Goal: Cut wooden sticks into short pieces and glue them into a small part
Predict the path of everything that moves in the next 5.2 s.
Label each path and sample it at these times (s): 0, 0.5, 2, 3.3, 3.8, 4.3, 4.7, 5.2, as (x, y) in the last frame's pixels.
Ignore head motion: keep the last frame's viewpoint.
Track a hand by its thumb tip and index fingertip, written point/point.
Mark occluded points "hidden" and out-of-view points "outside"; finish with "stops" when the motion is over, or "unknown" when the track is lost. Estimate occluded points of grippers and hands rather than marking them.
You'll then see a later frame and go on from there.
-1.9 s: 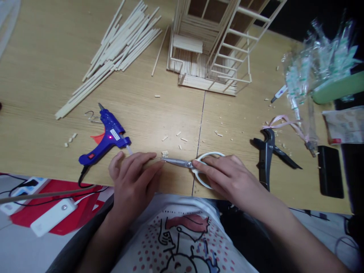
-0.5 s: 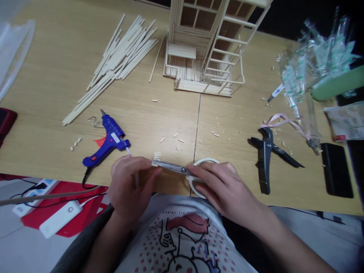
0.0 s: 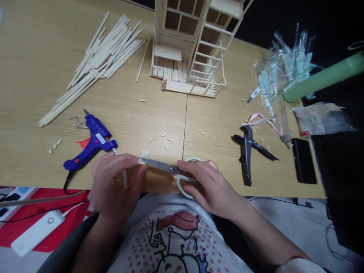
white-handled scissors: (177, 171) (174, 177) (174, 184) (199, 142) stops
small panel of glued stick pieces: (143, 158) (140, 165) (132, 162) (155, 166) (153, 167) (155, 167) (155, 161) (153, 162)
left hand: (143, 165)/(135, 161) (140, 167)/(130, 166) (135, 165)/(119, 159) (151, 168)/(140, 157) (149, 169)/(137, 157) (150, 171)/(137, 157) (151, 164)/(137, 153) (149, 165)/(136, 155)
right hand: (186, 186)/(178, 165) (183, 193)/(176, 168) (183, 211)/(173, 177) (153, 180)/(156, 157) (151, 178)/(158, 160) (150, 178)/(161, 159) (146, 178)/(163, 155) (151, 173)/(162, 156)

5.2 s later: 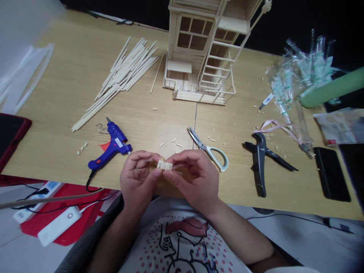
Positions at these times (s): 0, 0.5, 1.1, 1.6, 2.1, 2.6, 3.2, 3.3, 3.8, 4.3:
left hand: (161, 168)/(150, 158) (164, 169)/(152, 154) (163, 166)/(148, 151) (165, 167)/(150, 152) (165, 168)/(149, 153) (167, 168)/(152, 154) (171, 175)/(153, 158) (169, 174)/(150, 156) (165, 168)/(147, 152) (164, 165)/(151, 153)
right hand: (163, 175)/(173, 160) (166, 170)/(175, 158) (164, 174)/(177, 152) (171, 171)/(177, 158) (170, 173)/(175, 161) (171, 171)/(181, 162) (169, 178)/(180, 163) (170, 176)/(179, 162) (167, 177)/(176, 158) (174, 167)/(174, 165)

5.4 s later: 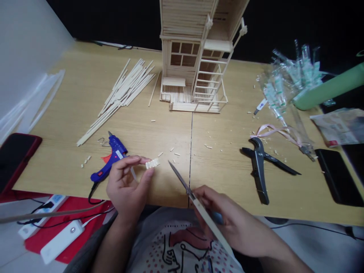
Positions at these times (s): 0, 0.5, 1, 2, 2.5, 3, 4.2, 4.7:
white-handled scissors: (195, 201) (192, 196) (186, 191) (209, 156) stops
small panel of glued stick pieces: (152, 163) (154, 162) (161, 167) (159, 164) (170, 168) (170, 166) (166, 166) (167, 165)
left hand: (152, 167)/(138, 160) (153, 165)/(140, 159) (161, 171)/(148, 161) (158, 163)/(152, 158) (168, 169)/(162, 167) (166, 168)/(165, 165) stops
right hand: (199, 222)/(197, 209) (192, 231)/(195, 212) (187, 219)/(194, 204) (216, 167)/(217, 161) (173, 168)/(172, 170) (171, 170)/(172, 165) (168, 168)/(168, 169) (169, 165)/(169, 168)

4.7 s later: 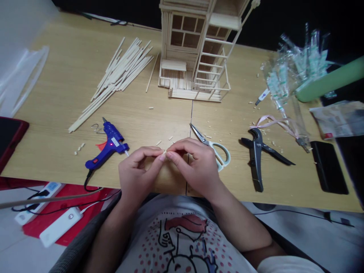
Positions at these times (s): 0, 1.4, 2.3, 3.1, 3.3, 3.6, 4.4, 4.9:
small panel of glued stick pieces: (165, 152) (165, 151) (164, 152) (163, 156) (161, 155) (159, 153) (161, 158) (159, 159)
left hand: (163, 155)/(163, 155) (168, 157)/(158, 150) (168, 161)/(159, 151) (161, 155)/(159, 155) (160, 154)/(158, 155) (156, 152)/(154, 154) (159, 158)/(158, 156) (158, 160)/(156, 158)
right hand: (167, 152)/(167, 155) (168, 149)/(168, 151) (166, 154)/(166, 155) (166, 155)/(166, 158) (165, 155)/(165, 157) (164, 157)/(165, 155) (167, 160)/(167, 163) (164, 164)/(166, 155)

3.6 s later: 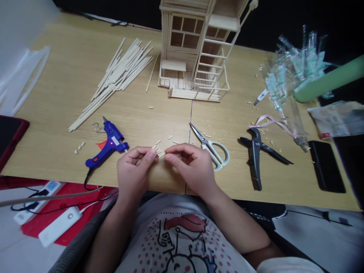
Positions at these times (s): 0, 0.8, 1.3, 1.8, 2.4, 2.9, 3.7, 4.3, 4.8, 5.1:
small panel of glued stick pieces: (159, 152) (161, 157) (159, 157) (163, 159) (160, 159) (161, 158) (167, 157) (178, 174) (170, 179) (171, 178)
left hand: (156, 151)/(154, 153) (159, 157)/(158, 155) (158, 158)/(156, 157) (162, 160)/(160, 159) (159, 159)/(157, 158) (161, 160)/(159, 159) (165, 160)/(164, 159) (175, 172)/(171, 175) (169, 175)/(168, 177) (171, 177)/(167, 178)
right hand: (164, 156)/(165, 153) (167, 158)/(167, 162) (164, 162)/(166, 153) (165, 160)/(166, 163) (164, 161)/(162, 158) (166, 159)/(165, 159) (168, 158)/(168, 157) (183, 176)/(181, 175) (211, 175)/(205, 175) (241, 180)/(230, 177)

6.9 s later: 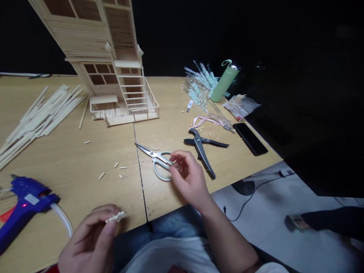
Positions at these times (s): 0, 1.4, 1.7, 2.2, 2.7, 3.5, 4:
white-handled scissors: (156, 157) (186, 143) stops
right hand: (168, 170)/(169, 157) (137, 181)/(140, 153) (141, 162)/(146, 137) (130, 153)/(139, 131) (145, 142)/(152, 132) (115, 221)/(119, 216) (117, 220)/(122, 218)

